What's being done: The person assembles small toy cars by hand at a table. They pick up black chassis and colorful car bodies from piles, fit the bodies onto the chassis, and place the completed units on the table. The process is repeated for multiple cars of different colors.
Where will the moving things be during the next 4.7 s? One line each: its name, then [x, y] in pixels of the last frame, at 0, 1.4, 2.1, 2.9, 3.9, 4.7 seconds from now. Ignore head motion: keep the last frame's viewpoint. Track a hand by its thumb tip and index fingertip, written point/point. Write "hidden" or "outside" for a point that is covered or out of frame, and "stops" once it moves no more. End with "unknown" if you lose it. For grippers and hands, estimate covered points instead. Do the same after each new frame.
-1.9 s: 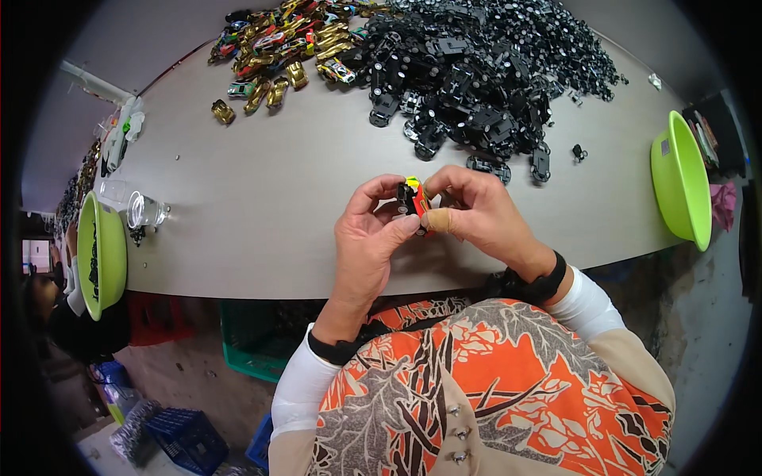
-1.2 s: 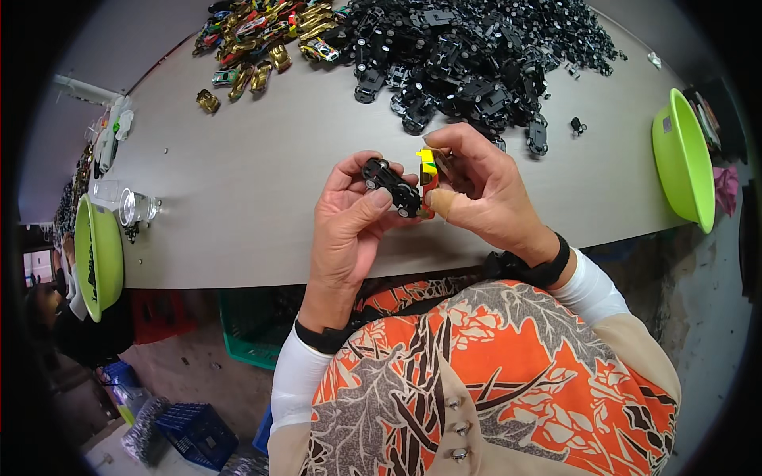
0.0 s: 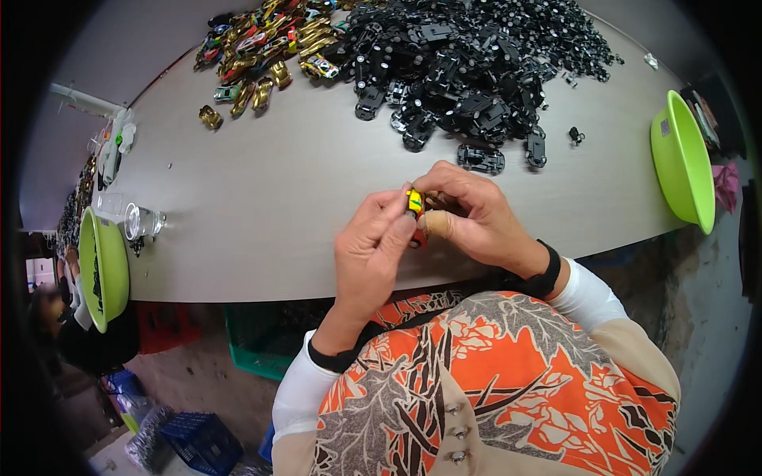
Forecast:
black toy car chassis: [408, 217] [397, 216] [409, 244] [310, 324] hidden hidden
black toy car chassis: [480, 158] [480, 158] [480, 158] [472, 155] [443, 178] [448, 183]
green, white and pink car body: [227, 92] [227, 92] [227, 92] [227, 92] [310, 83] [309, 108]
left hand: [410, 221]/[407, 186] [397, 217]/[385, 195] [419, 253]/[416, 234] [318, 334]/[312, 315] [335, 108]/[318, 72] [364, 144]/[375, 120]
right hand: [423, 223]/[413, 199] [429, 224]/[421, 211] [428, 232]/[426, 223] [483, 165]/[475, 154] [449, 195]/[443, 173] [482, 137]/[478, 126]

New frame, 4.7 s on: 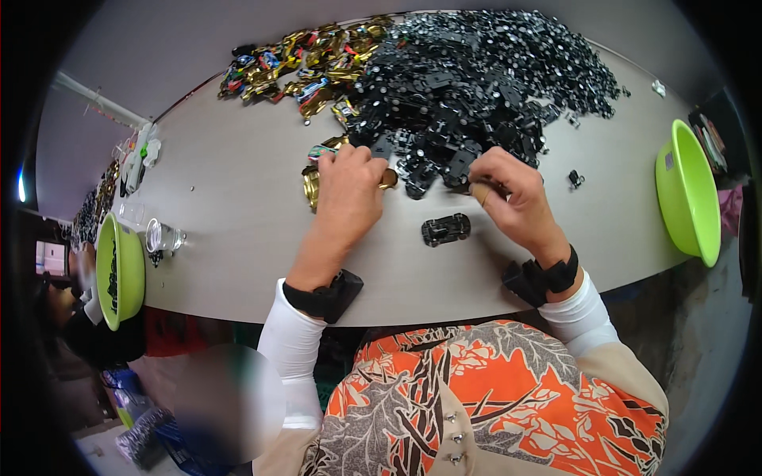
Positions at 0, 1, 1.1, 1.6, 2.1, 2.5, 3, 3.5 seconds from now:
black toy car chassis: [445, 230] hidden hidden [450, 229] [447, 220] [443, 238] [429, 236] [430, 237]
red and white car body: hidden [451, 225] [454, 222] [491, 221] [470, 223] [464, 232] stops
purple patterned car body with gold inside: [386, 178] [365, 218] stops
left hand: [374, 187]/[384, 165] [438, 243]/[434, 219] [444, 245]/[443, 223] [433, 235]/[438, 209] [465, 233]/[454, 212] [442, 241]/[439, 204] [425, 241]/[427, 205] [425, 240]/[427, 206]
right hand: [480, 186]/[475, 177] [454, 245]/[449, 208] [454, 239]/[450, 206] [490, 230]/[489, 212] [471, 238]/[468, 217] [467, 240]/[460, 209] [458, 241]/[461, 201] [460, 246]/[466, 204]

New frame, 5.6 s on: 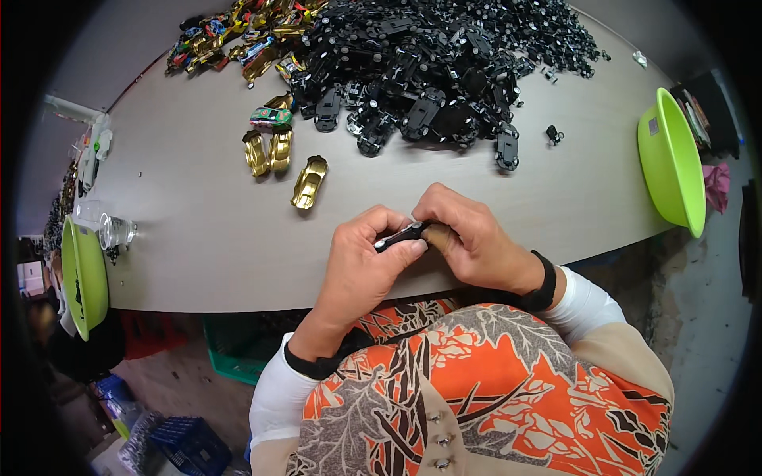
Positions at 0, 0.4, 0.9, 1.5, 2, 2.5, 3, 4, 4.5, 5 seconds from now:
black toy car chassis: [401, 237] [375, 217] [389, 243] [378, 261] hidden hidden hidden hidden hidden hidden
red and white car body: [405, 228] [385, 230] [398, 228] hidden hidden hidden hidden hidden hidden hidden
black toy car chassis: [507, 148] [507, 148] [507, 148] [507, 148] [507, 146] [422, 200] [284, 233] [379, 216] [375, 215] [365, 212]
purple patterned car body with gold inside: [310, 182] [310, 182] [310, 182] [310, 182] [310, 182] [310, 182] [305, 189] [397, 183] [390, 202] [386, 210]
left hand: [420, 245]/[416, 236] [383, 218]/[375, 189] [403, 250]/[400, 234] [380, 274]/[376, 263] [260, 338]/[257, 326] [369, 218]/[367, 184] [282, 229]/[275, 219] [382, 210]/[375, 188] [364, 213]/[369, 187] [369, 218]/[363, 184]
right hand: [427, 231]/[423, 223] [435, 211]/[431, 199] [419, 231]/[423, 224] [397, 255]/[395, 242] [517, 158]/[521, 143] [449, 221]/[433, 198] [335, 183]/[315, 174] [406, 207]/[397, 175] [401, 222]/[393, 187] [397, 232]/[386, 193]

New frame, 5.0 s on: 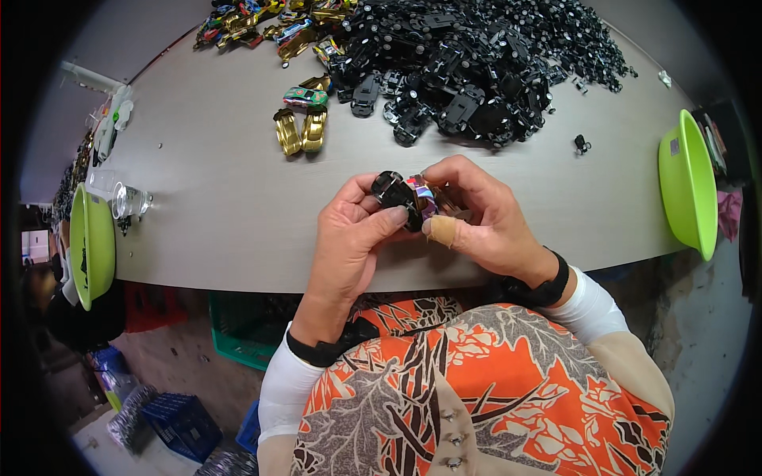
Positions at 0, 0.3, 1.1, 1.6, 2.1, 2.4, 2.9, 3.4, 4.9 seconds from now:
black toy car chassis: [398, 200] [395, 205] [406, 212] [410, 209] [410, 233] [403, 236] [407, 238] [403, 223] [283, 314]
purple patterned car body with gold inside: [423, 199] [437, 192] [417, 212] [419, 207] [416, 227] hidden hidden hidden [290, 313]
left hand: [402, 206]/[397, 172] [402, 218]/[397, 173] [420, 238]/[412, 182] [420, 223]/[418, 178] [409, 235]/[410, 198] [423, 248]/[416, 224] [430, 246]/[420, 235] [406, 225]/[394, 196] [298, 323]/[291, 302]
right hand: [431, 222]/[424, 183] [440, 214]/[438, 171] [430, 233]/[417, 198] [427, 228]/[421, 197] [423, 242]/[415, 210] [439, 231]/[428, 202] [428, 230]/[425, 222] [433, 231]/[424, 211] [467, 131]/[453, 120]

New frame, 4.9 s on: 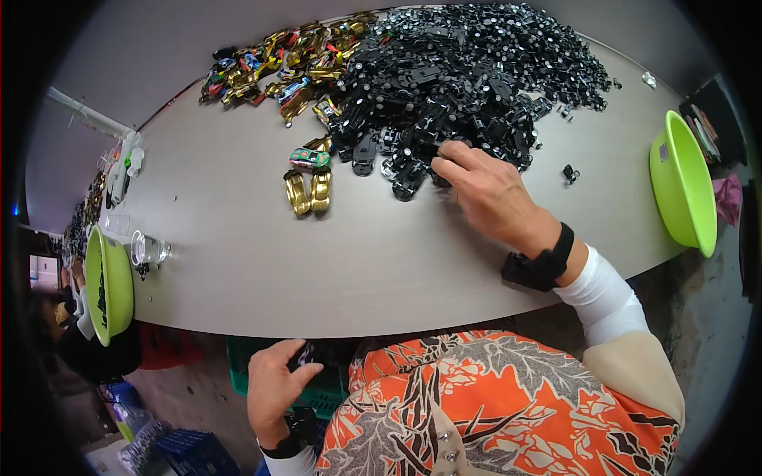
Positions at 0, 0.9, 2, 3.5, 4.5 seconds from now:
black toy car chassis: [443, 170] [322, 274] [382, 264] [405, 262] [409, 269]
green car body with gold inside: [320, 190] [319, 186] [410, 254] [425, 257] [417, 263]
left hand: [317, 363]/[309, 344] [327, 276]/[320, 248] [401, 271]/[390, 251] [402, 274]/[390, 269] [410, 285]/[404, 240]
right hand: [460, 180]/[447, 172] [338, 207]/[315, 197] [417, 262]/[423, 237] [435, 273]/[428, 246] [435, 279]/[422, 255]

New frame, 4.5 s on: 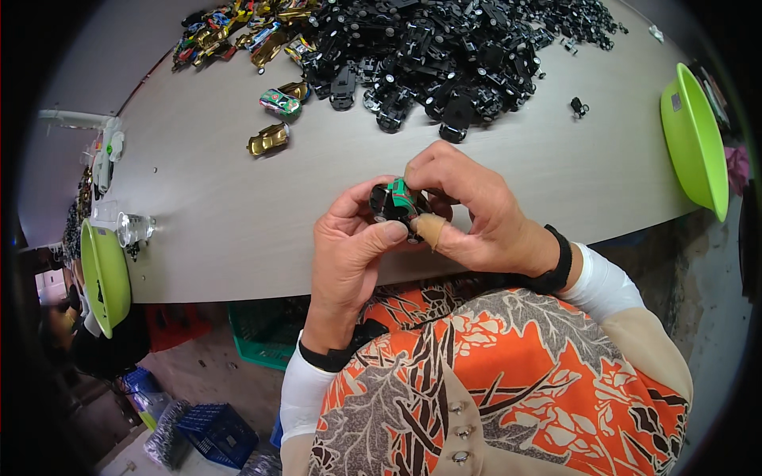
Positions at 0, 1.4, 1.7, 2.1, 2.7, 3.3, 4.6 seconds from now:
black toy car chassis: [394, 208] [404, 231] [408, 226] [395, 211] [403, 230] [381, 270] hidden
green car body with gold inside: [404, 200] [420, 216] [417, 210] [387, 182] [414, 220] [383, 261] hidden
black toy car chassis: [456, 118] [456, 118] [456, 118] [456, 118] [456, 118] [456, 118] [337, 190]
left hand: [400, 228]/[390, 177] [418, 240]/[416, 222] [419, 234]/[416, 215] [384, 208]/[372, 185] [423, 238]/[422, 225] [392, 279]/[389, 264] [341, 188]/[347, 163]
right hand: [428, 219]/[410, 191] [432, 220]/[423, 205] [438, 211]/[422, 203] [424, 227]/[419, 207] [427, 224]/[434, 214] [415, 249]/[411, 230] [432, 128]/[423, 120]

